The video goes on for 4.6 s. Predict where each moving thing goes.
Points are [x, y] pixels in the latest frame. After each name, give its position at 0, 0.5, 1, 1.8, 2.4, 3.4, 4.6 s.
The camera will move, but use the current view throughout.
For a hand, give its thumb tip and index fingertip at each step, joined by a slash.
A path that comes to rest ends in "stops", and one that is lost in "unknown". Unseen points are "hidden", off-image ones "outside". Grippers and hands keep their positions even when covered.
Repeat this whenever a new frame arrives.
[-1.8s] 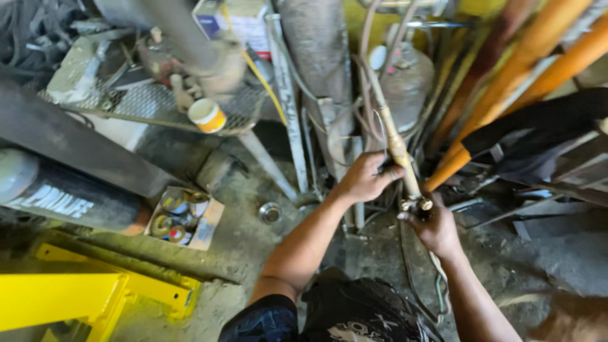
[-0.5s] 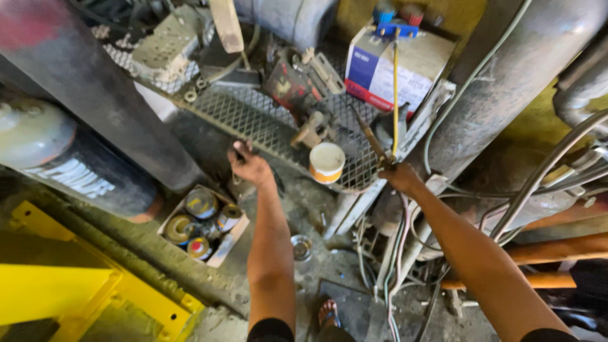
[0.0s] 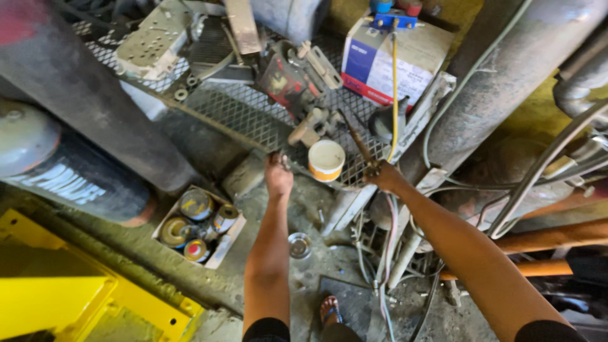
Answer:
brass gas welding torch: [366, 154] [357, 162] [348, 173] stops
long hooked brazing rod: [285, 161] [289, 177] [292, 175] hidden hidden hidden hidden
left hand: [287, 135]/[284, 124] [300, 175]/[288, 132] [292, 173]/[276, 152] outside outside outside outside
right hand: [342, 175]/[358, 156] [347, 194]/[378, 163] [419, 293]/[425, 310] outside outside outside outside

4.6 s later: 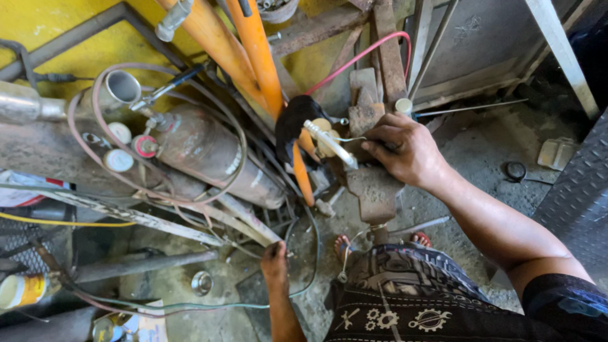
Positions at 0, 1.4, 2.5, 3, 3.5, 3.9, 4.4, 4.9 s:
short thin bent wire: [352, 139] [363, 141] [364, 151] [370, 147] [367, 148] [367, 149] [364, 148] [335, 153]
left hand: [282, 232]/[285, 234] [298, 130]/[300, 117] [304, 139]/[305, 132] [303, 144]/[305, 135] [301, 155]/[302, 141] [299, 139]/[305, 134] stops
right hand: [367, 148]/[368, 140] [370, 156]/[373, 139] [361, 178]/[368, 163] [367, 160]/[369, 147] [367, 161]/[366, 150] [368, 162]/[367, 151] [367, 162]/[364, 151] [320, 175]/[333, 157]

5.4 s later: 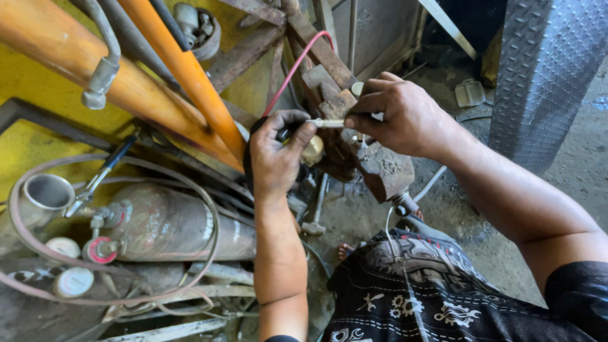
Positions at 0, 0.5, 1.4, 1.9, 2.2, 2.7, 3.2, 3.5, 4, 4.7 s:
short thin bent wire: [349, 124] [353, 122] [360, 118] [362, 118] [366, 120] [368, 125] [368, 125] hidden hidden hidden
left hand: [313, 125]/[307, 119] [308, 128]/[304, 121] [308, 130]/[305, 120] [297, 128]/[294, 118] [285, 135]/[282, 127] [300, 208]/[301, 201] [332, 327]/[332, 319] outside outside outside
right hand: [349, 126]/[353, 118] [356, 128]/[356, 114] [363, 154]/[361, 127] [370, 153]/[369, 125] [385, 148]/[388, 119] [411, 194]/[417, 177] [438, 321]/[437, 303] outside outside outside

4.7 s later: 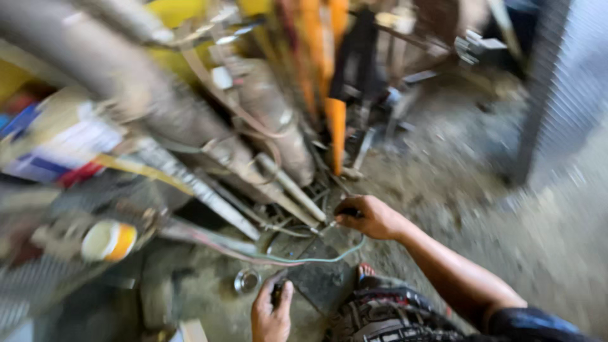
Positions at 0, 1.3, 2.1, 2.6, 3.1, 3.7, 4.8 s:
brass gas welding torch: hidden [122, 198] [172, 199] [227, 207] [269, 197] [303, 207] [362, 210]
small yellow lighter: [277, 294] hidden hidden [80, 201] hidden hidden hidden
left hand: [291, 279]/[288, 268] outside [43, 295]/[51, 295] [62, 174]/[82, 191] [158, 160]/[160, 166] [278, 214]/[299, 216] [376, 215]/[370, 220]
right hand: [340, 220]/[338, 216] [87, 238]/[83, 219] [154, 269]/[150, 256] [202, 322]/[191, 308] [269, 286]/[266, 266] [297, 303]/[301, 279] [372, 310]/[366, 288]

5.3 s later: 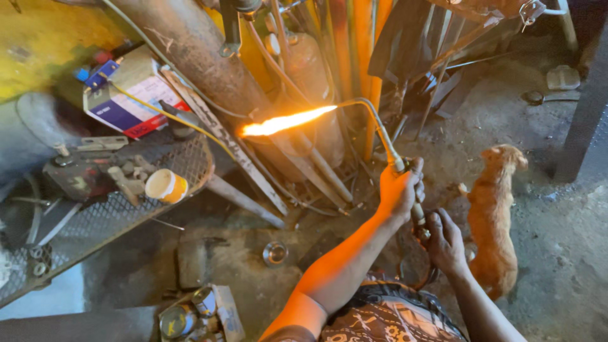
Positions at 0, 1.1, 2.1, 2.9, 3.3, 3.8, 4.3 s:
brass gas welding torch: [399, 169] [389, 157] [388, 163] [346, 152] [346, 154] [346, 153] [368, 164]
small yellow lighter: hidden hidden [398, 161] hidden hidden hidden [378, 162]
left hand: [421, 157]/[414, 165] [409, 146]/[403, 155] [412, 156]/[403, 172] [366, 144]/[360, 148] [367, 146]/[360, 149] [366, 146]/[359, 150] [385, 159]/[378, 173]
right hand: [428, 205]/[416, 213] [415, 190]/[406, 191] [430, 175]/[419, 160] [374, 184]/[367, 181] [373, 189]/[365, 186] [372, 188]/[364, 186] [373, 194]/[382, 166]

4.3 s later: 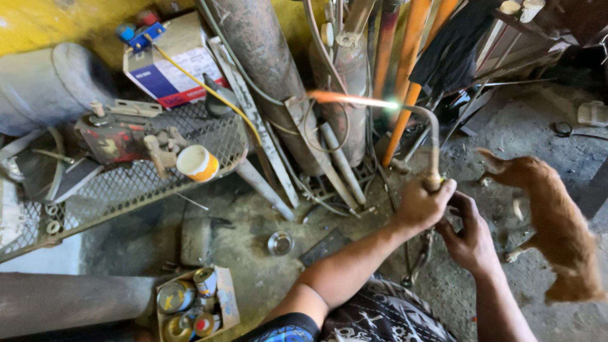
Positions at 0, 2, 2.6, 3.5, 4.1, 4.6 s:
brass gas welding torch: [432, 181] [582, 204] outside outside outside outside
long hooked brazing rod: [185, 198] hidden [473, 33] outside outside outside
small yellow lighter: [443, 181] hidden [485, 53] outside outside outside
left hand: [452, 180]/[439, 192] [294, 129]/[288, 130] [477, 16]/[478, 24] outside outside outside
right hand: [435, 213]/[448, 186] [559, 206]/[569, 202] outside [602, 98]/[597, 102] outside outside

